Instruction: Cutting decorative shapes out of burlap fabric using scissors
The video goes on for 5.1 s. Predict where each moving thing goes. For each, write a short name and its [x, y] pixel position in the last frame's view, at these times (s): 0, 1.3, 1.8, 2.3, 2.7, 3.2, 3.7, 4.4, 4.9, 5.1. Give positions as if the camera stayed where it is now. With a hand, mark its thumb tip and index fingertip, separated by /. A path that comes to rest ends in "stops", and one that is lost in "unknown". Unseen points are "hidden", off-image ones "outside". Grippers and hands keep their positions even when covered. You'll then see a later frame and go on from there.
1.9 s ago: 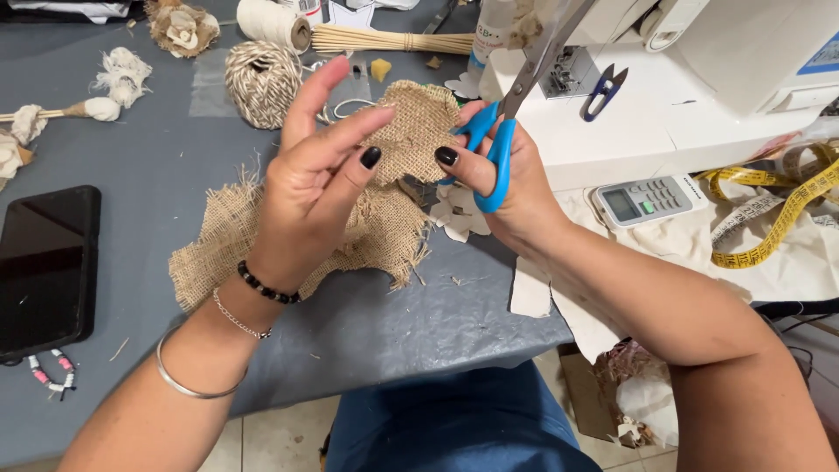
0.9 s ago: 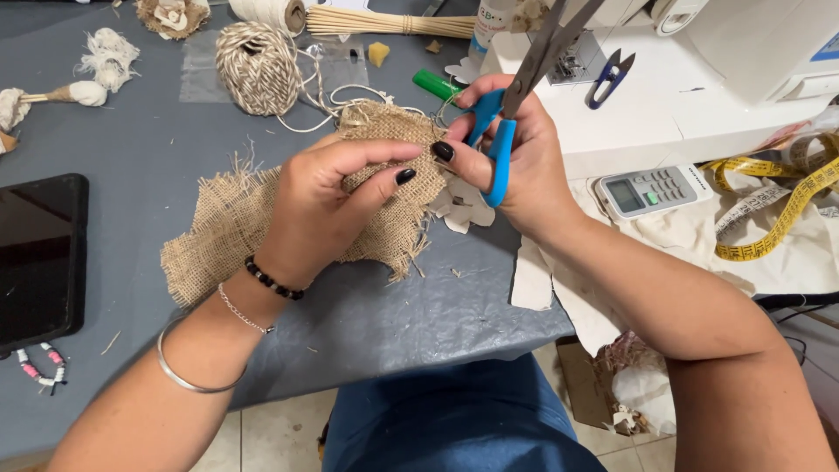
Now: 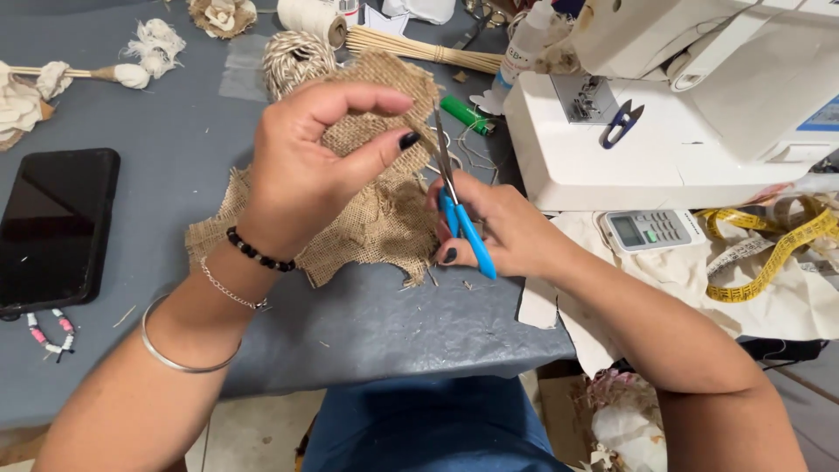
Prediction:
burlap flower cutout: [387, 111] [372, 107] [372, 99] [381, 108] [390, 116] [390, 142] [375, 144] [350, 155] [370, 154] [392, 150]
left hand: [404, 130]/[403, 106] [387, 127]/[386, 104] [387, 120]/[378, 102] [401, 132]/[404, 94] [409, 150]/[422, 121] [403, 171]/[425, 140] [384, 172]/[408, 145] [356, 180]/[390, 164] [383, 183]/[413, 166] [405, 177]/[429, 157]
right hand: [436, 257]/[434, 212] [434, 244]/[442, 220] [432, 249]/[438, 216] [444, 245]/[441, 209] [450, 244]/[442, 207] [445, 256]/[443, 209] [443, 254]/[448, 217] [441, 258]/[447, 227] [443, 259]/[441, 228] [447, 248]/[443, 221]

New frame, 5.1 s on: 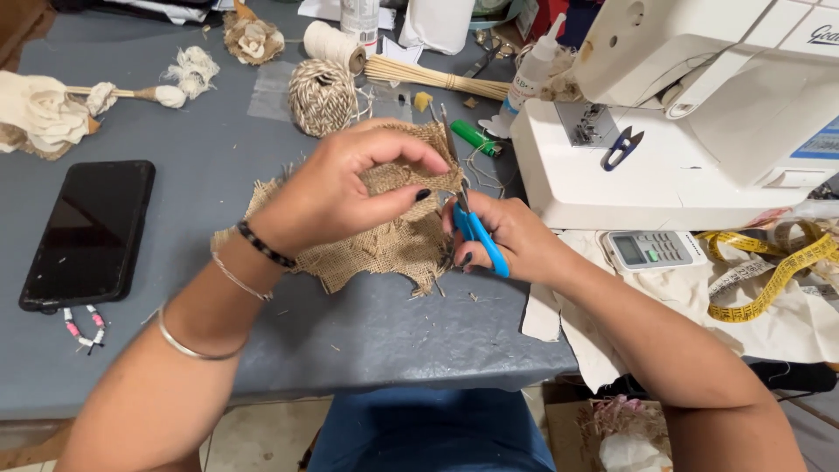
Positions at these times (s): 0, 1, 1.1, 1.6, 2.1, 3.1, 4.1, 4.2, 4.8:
blue-handled scissors: [465, 207] [479, 182] [479, 182] [449, 185] [455, 177] [544, 161] [560, 134] [566, 131] [529, 148]
burlap flower cutout: [406, 164] [408, 142] [398, 131] [411, 113] [421, 116] [469, 154] [462, 149] [440, 143] [441, 137]
burlap flower cutout with center hole: hidden hidden hidden [408, 130] [416, 134] [474, 176] [470, 173] [477, 162] [445, 296]
left hand: [418, 188]/[440, 170] [419, 163]/[433, 131] [409, 152]/[423, 110] [393, 140]/[418, 72] [391, 134]/[416, 70] [437, 164]/[446, 138] [418, 175]/[428, 141] [409, 155]/[418, 127] [401, 142]/[414, 113]
right hand: [454, 256]/[451, 232] [458, 230]/[459, 208] [458, 233]/[456, 194] [471, 211]/[462, 165] [473, 194]/[462, 173] [509, 151]/[525, 156] [513, 152]/[549, 116] [521, 154]/[554, 109] [487, 187]/[505, 147]

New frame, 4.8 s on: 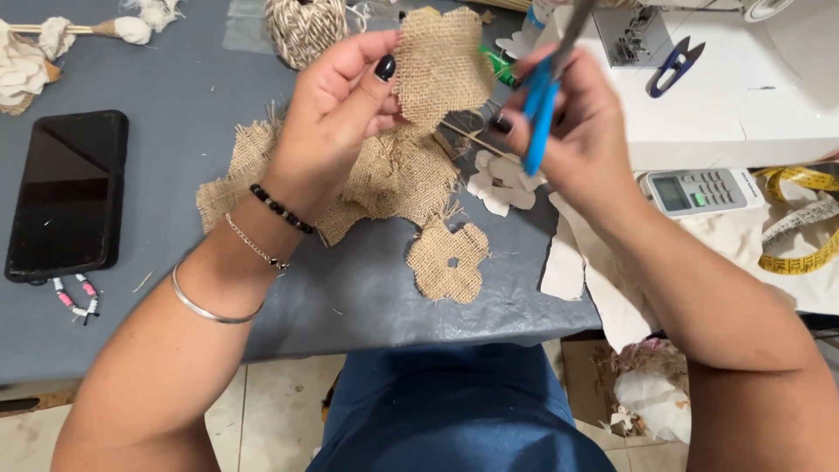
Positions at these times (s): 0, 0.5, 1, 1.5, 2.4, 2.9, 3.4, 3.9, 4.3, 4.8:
blue-handled scissors: [551, 76] [581, 54] [543, 105] [554, 102] [538, 105] [539, 104] [527, 105] [541, 86] [550, 87] [554, 86]
burlap flower cutout: [439, 66] [479, 87] [442, 125] [461, 126] [457, 135] [460, 127] [451, 128] [467, 150] [464, 143] [464, 139]
left hand: [388, 76]/[403, 35] [414, 94]/[435, 46] [443, 127]/[424, 114] [456, 138]/[426, 154] [440, 145]/[457, 95] [461, 149]/[452, 68] [451, 129]/[457, 108] [445, 141]/[479, 139] [445, 135]/[474, 134] [460, 144]/[472, 99]
right hand: [495, 131]/[520, 75] [515, 101]/[551, 46] [486, 154]/[510, 86] [485, 141]/[524, 79] [478, 139]/[507, 86] [477, 136]/[513, 77] [469, 152]/[495, 90] [487, 138]/[499, 92] [484, 142]/[500, 90] [485, 141]/[503, 80]

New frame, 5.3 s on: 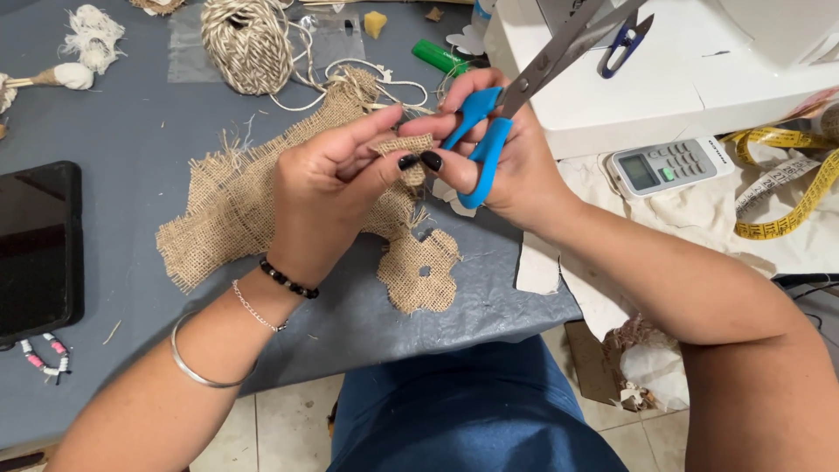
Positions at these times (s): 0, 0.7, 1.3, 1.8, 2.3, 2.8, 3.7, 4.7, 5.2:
blue-handled scissors: [503, 110] [495, 89] [499, 95] [419, 145] [424, 150] [421, 151] [422, 166] [446, 131] [422, 65]
burlap flower cutout: [405, 153] [401, 147] [404, 147] [340, 116] [360, 134] [339, 124] [355, 149] [336, 111] [285, 196]
left hand: [406, 161]/[394, 110] [407, 155]/[398, 127] [423, 185]/[398, 95] [366, 122]/[376, 122] [373, 148]/[385, 131] [369, 131]/[374, 123] [371, 150]/[386, 141] [347, 110]/[353, 87] [196, 41]/[188, 59]
right hand: [429, 155]/[451, 111] [434, 146]/[451, 100] [432, 146]/[454, 99] [421, 225]/[417, 111] [415, 222]/[435, 127] [416, 209]/[435, 144] [414, 222]/[433, 150] [427, 200]/[413, 141] [453, 88]/[482, 82]

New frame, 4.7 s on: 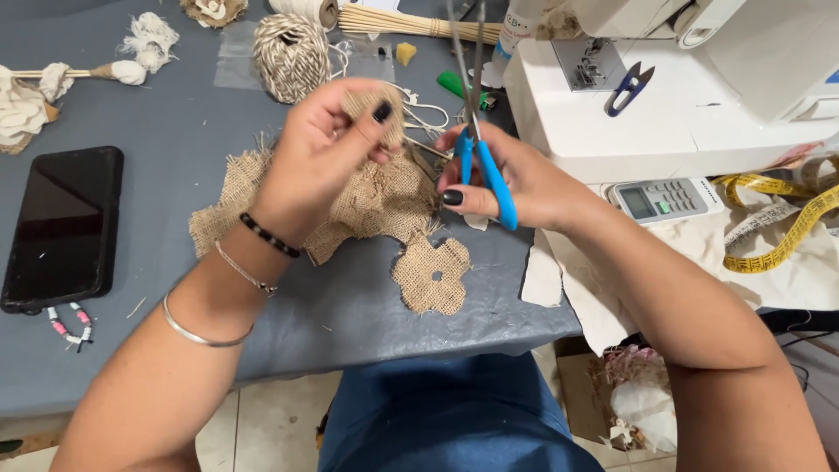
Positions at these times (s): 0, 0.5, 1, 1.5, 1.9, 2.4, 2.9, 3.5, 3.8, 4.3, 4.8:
blue-handled scissors: [475, 138] [453, 84] [449, 114] stops
burlap flower cutout: [376, 115] [325, 184] [270, 258] [368, 248] [387, 219] [378, 234] [168, 331] [105, 345] [104, 331] [137, 278] hidden
burlap flower cutout with center hole: [433, 274] [433, 274] [433, 274] [433, 274] [433, 274] [433, 274] [429, 282] [197, 326] [132, 313] [154, 272] hidden
left hand: [387, 115]/[394, 96] [264, 46]/[256, 60] [233, 231]/[277, 213] [394, 273]/[371, 209] [376, 237]/[373, 201] [355, 229]/[346, 201] [132, 322]/[99, 289] [19, 377]/[39, 337] [180, 378]/[174, 358] [196, 316]/[194, 299] [453, 171]/[439, 179]
right hand: [450, 200]/[438, 149] [474, 109]/[500, 107] unknown

